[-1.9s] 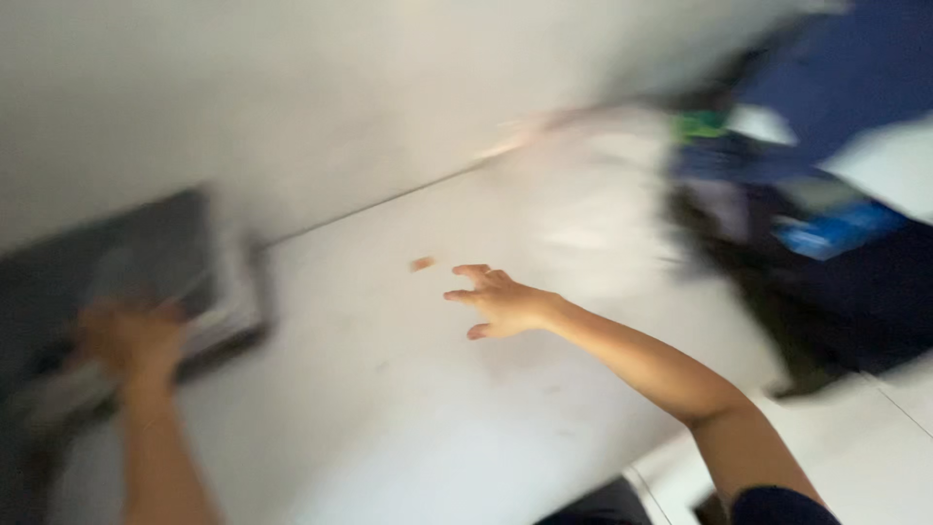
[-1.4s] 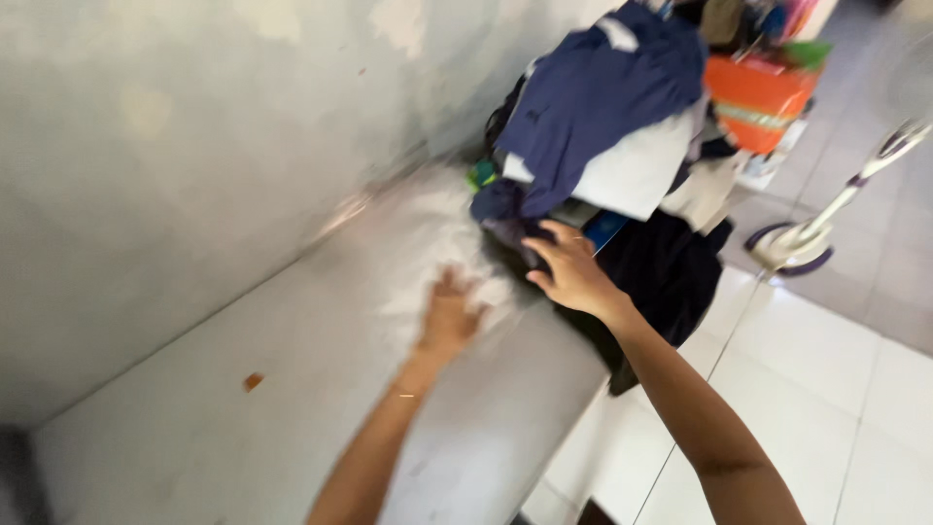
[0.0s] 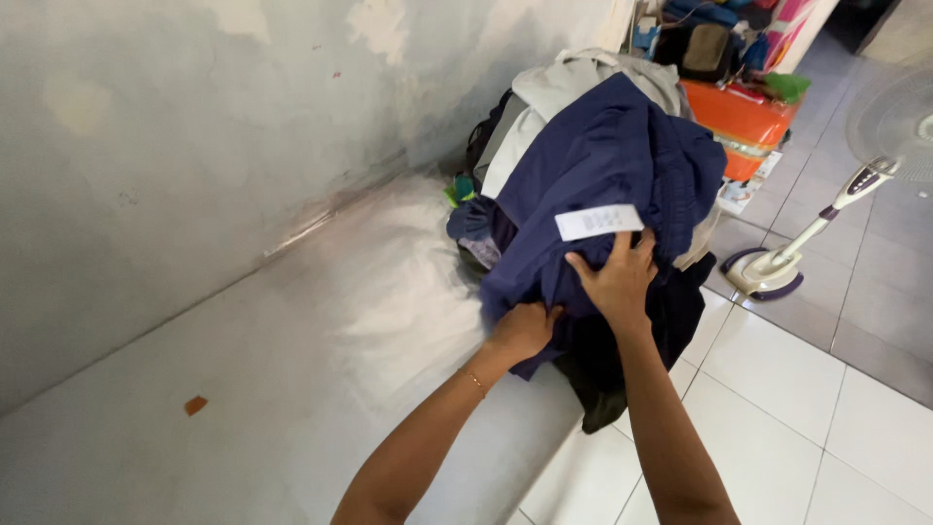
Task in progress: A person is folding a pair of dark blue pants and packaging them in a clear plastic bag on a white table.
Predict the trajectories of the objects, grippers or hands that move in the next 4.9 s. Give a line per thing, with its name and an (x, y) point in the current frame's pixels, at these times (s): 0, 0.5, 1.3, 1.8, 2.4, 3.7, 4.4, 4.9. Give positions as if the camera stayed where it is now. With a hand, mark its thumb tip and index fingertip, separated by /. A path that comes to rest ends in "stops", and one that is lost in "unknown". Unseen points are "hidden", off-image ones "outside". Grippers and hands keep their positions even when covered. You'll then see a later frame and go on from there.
dark blue shorts: (601, 211) (538, 336) outside outside outside outside outside outside
left hand: (561, 317)/(543, 330) (509, 436)/(488, 422) outside outside outside outside outside outside
right hand: (568, 262)/(627, 231) (534, 407)/(522, 384) outside (326, 491)/(282, 432) (287, 431)/(262, 414) (268, 454)/(273, 454) outside (315, 445)/(323, 432)

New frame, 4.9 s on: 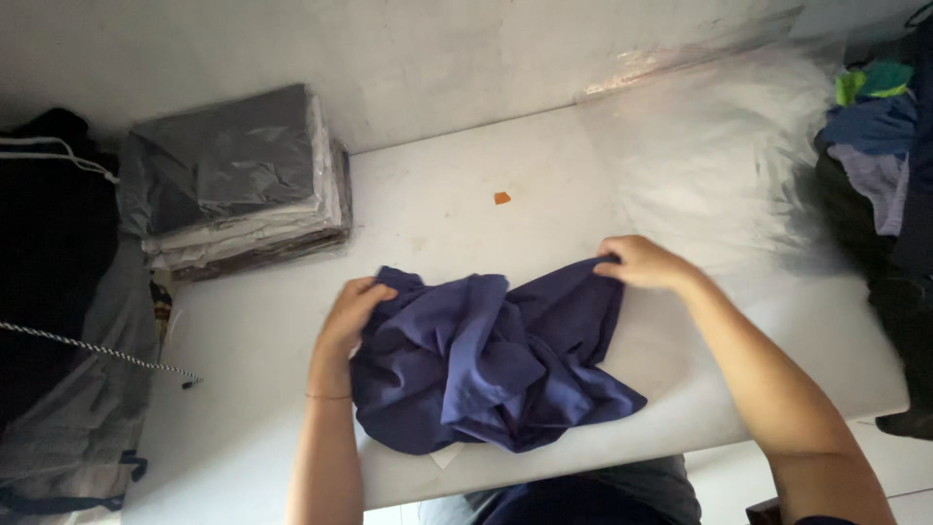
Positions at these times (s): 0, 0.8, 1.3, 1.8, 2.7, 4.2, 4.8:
dark blue shorts: (488, 357) (505, 328) (500, 324) (506, 312) (509, 319) (527, 328) (522, 329)
left hand: (394, 299)/(395, 299) (382, 304)/(374, 322) (343, 277)/(359, 278) (360, 259)/(391, 278) (404, 264)/(413, 268) (371, 284)/(366, 275) (393, 288)/(397, 299)
right hand: (596, 277)/(601, 270) (612, 251)/(648, 262) (626, 224)/(625, 224) (589, 243)/(606, 248) (614, 247)/(622, 217) (660, 174)/(666, 177) (639, 287)/(647, 277)

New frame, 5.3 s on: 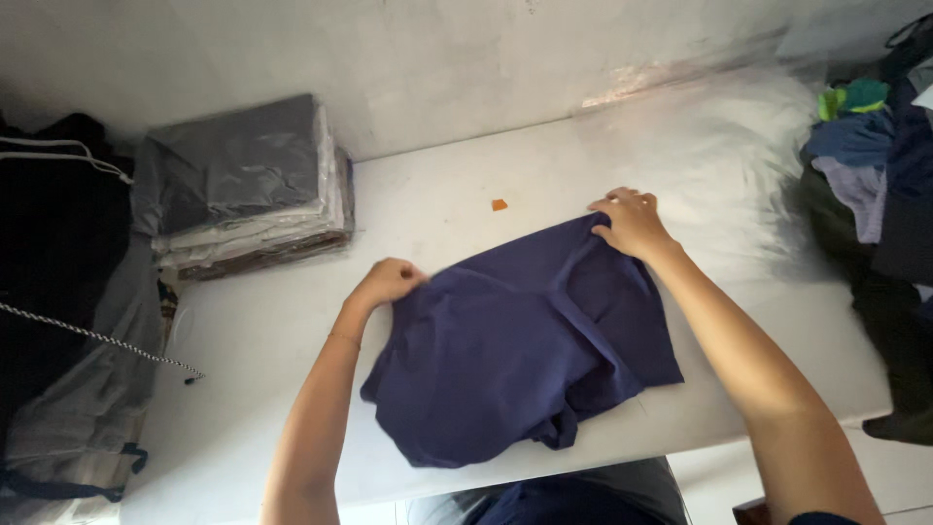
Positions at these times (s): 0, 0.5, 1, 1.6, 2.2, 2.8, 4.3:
dark blue shorts: (518, 338) (514, 342) (502, 313) (506, 303) (506, 291) stops
left hand: (427, 287)/(425, 288) (417, 270)/(406, 269) (414, 265)/(378, 251) (410, 333)/(379, 317) (375, 290)/(370, 284) (369, 306)/(353, 271) (421, 314)/(418, 307)
right hand: (596, 236)/(592, 216) (614, 244)/(615, 244) (609, 239)/(618, 222) (607, 210)/(613, 212) (604, 260)/(604, 262) (618, 268)/(615, 266) (599, 295)/(593, 281)

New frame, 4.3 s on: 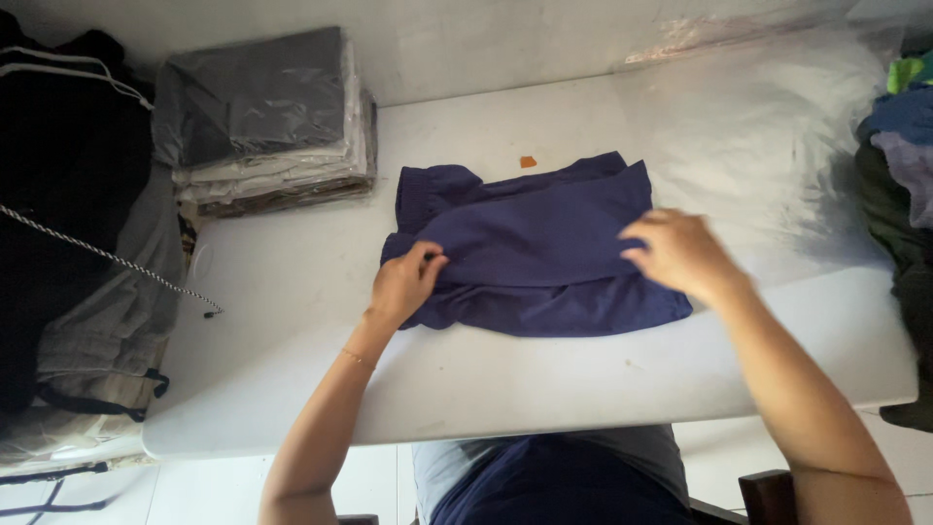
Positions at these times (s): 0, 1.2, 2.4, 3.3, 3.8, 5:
dark blue shorts: (532, 248) (524, 247) (531, 248) (535, 262) (543, 287) (525, 268)
left hand: (443, 269)/(439, 261) (454, 284)/(458, 261) (455, 278)/(458, 273) (411, 320)/(397, 313) (384, 267)/(378, 266) (404, 214)/(392, 217)
right hand: (630, 260)/(626, 247) (590, 357)/(588, 368) (618, 293)/(602, 253) (664, 319)/(673, 309) (679, 243)/(683, 247) (632, 219)/(634, 213)

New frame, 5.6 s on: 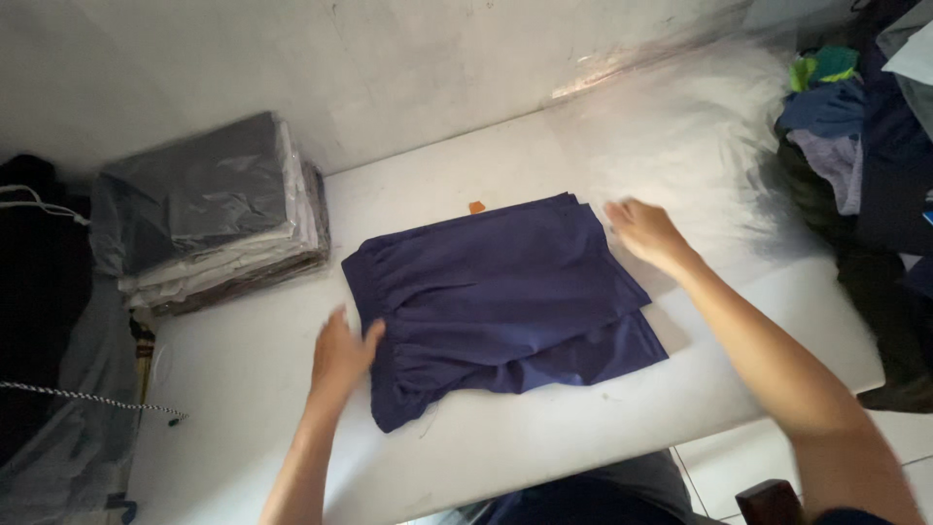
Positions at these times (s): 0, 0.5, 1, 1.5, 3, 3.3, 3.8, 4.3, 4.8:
dark blue shorts: (499, 303) (491, 297) (492, 305) (501, 326) stops
left hand: (383, 329)/(344, 318) (346, 370)/(336, 368) (378, 430)/(347, 360) (345, 449)/(364, 409) (392, 275)/(386, 271) (388, 282)/(381, 278) (384, 270)/(382, 274) (428, 318)/(405, 258) (478, 337)/(452, 283)
right hand: (603, 211)/(614, 224) (647, 278)/(650, 273) (643, 372)/(631, 344) (652, 372)/(649, 361) (562, 232)/(581, 235) (573, 224)/(578, 224) (585, 208)/(593, 209) (583, 223)/(586, 209) (529, 276)/(538, 239)

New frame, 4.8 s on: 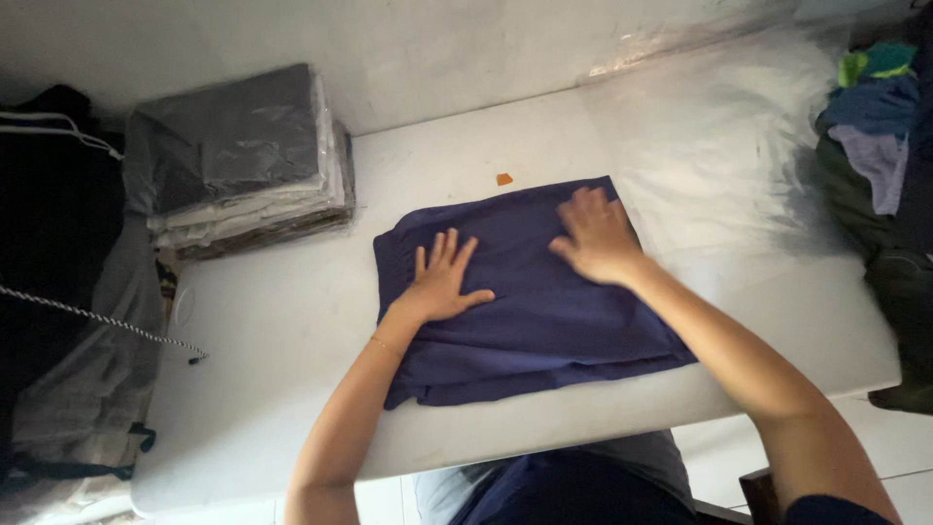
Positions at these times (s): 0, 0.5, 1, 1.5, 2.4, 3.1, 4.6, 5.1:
left hand: (499, 303)/(475, 249) (434, 406)/(437, 353) (400, 388)/(387, 350) (364, 408)/(383, 384) (488, 237)/(491, 224) (510, 267)/(508, 234) (664, 384)/(652, 381) (658, 422)/(665, 368)
right hand: (553, 249)/(564, 214) (571, 286)/(568, 250) (570, 287)/(568, 251) (574, 294)/(568, 252) (486, 287)/(480, 250) (516, 261)/(518, 228) (595, 205)/(596, 181) (571, 233)/(590, 202)

